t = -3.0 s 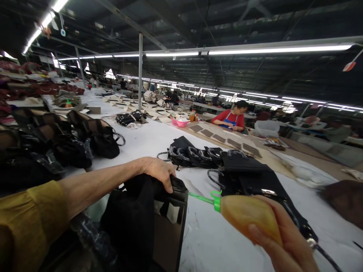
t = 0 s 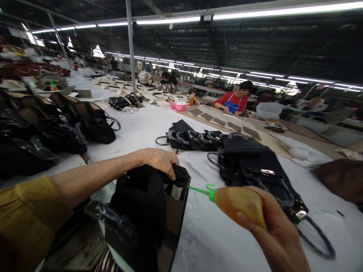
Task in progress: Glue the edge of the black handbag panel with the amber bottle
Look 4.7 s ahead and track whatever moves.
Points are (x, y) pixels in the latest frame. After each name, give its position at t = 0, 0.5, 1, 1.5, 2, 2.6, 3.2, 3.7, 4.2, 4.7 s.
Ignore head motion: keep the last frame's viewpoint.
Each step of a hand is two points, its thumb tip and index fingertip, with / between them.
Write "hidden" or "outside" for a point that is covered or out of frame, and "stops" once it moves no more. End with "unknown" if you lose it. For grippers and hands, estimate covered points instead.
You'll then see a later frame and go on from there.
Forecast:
black handbag with brown inner panel: (147, 212) (149, 212) (149, 214) (149, 215) (149, 214) (150, 213) (151, 211) (151, 212) (147, 212) (150, 185)
amber glue bottle with green nozzle: (238, 206) (236, 205) (232, 210) (229, 220) (225, 230) (221, 242) (217, 252) (215, 266) (220, 271) (231, 233)
left hand: (174, 181)/(171, 180) (174, 182)/(172, 181) (174, 182)/(174, 183) (175, 182)/(174, 182) (174, 182)/(174, 183) (175, 182)/(174, 183) (174, 182)/(174, 182) (175, 183)/(173, 183) (174, 185)/(172, 186) (172, 163)/(170, 162)
right hand: (240, 206)/(246, 191) (237, 204)/(242, 190) (233, 212)/(237, 196) (227, 223)/(232, 205) (224, 236)/(227, 213) (218, 243)/(222, 224) (215, 255)/(218, 237) (212, 271)/(215, 244) (222, 268)/(219, 255) (237, 228)/(228, 222)

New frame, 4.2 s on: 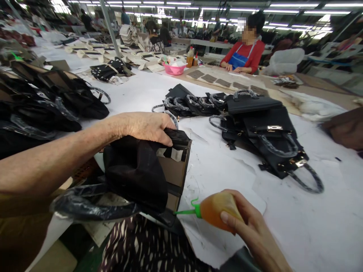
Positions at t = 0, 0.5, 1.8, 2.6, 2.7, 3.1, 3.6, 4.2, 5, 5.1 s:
black handbag with brown inner panel: (145, 173) (142, 148) (152, 172) (151, 178) (151, 178) (150, 181) (150, 183) (151, 185) (156, 184) (156, 184)
amber glue bottle with green nozzle: (220, 211) (232, 182) (208, 171) (204, 176) (205, 177) (204, 181) (202, 188) (200, 200) (205, 207) (206, 207)
left hand: (171, 147)/(169, 149) (164, 122)/(163, 122) (147, 167)/(163, 162) (148, 174)/(165, 164) (149, 173)/(164, 163) (148, 176)/(164, 166) (150, 176)/(164, 166) (150, 177)/(163, 167) (155, 175)/(163, 163) (155, 175)/(163, 162)
right hand: (222, 209)/(219, 200) (238, 178)/(229, 175) (206, 170)/(211, 164) (205, 174)/(207, 170) (205, 175)/(208, 170) (204, 179)/(207, 175) (203, 186)/(204, 182) (201, 199)/(201, 191) (207, 204)/(206, 199) (207, 204)/(206, 199)

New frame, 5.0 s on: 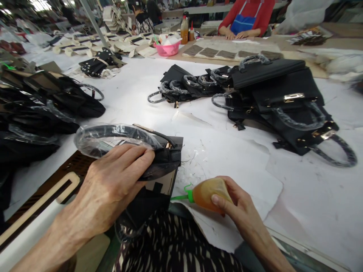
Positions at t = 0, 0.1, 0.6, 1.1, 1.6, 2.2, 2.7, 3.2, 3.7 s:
black handbag with brown inner panel: (147, 180) (147, 179) (148, 176) (149, 173) (148, 172) (144, 166) (144, 165) (142, 165) (137, 166)
amber glue bottle with green nozzle: (211, 195) (212, 195) (215, 195) (218, 195) (217, 196) (223, 200) (224, 193) (223, 201) (217, 185)
left hand: (146, 170)/(154, 155) (146, 170)/(153, 154) (140, 166)/(148, 150) (143, 164)/(146, 150) (138, 162)/(147, 147) (131, 144)/(130, 132) (131, 144)/(129, 134) (133, 142)/(130, 132) (129, 143)/(130, 132)
right hand: (212, 192)/(212, 186) (213, 192)/(212, 186) (216, 190)/(214, 188) (219, 187)/(216, 190) (218, 187)/(215, 194) (223, 191)/(221, 197) (226, 185)/(222, 188) (225, 194)/(223, 195) (216, 185)/(223, 173)

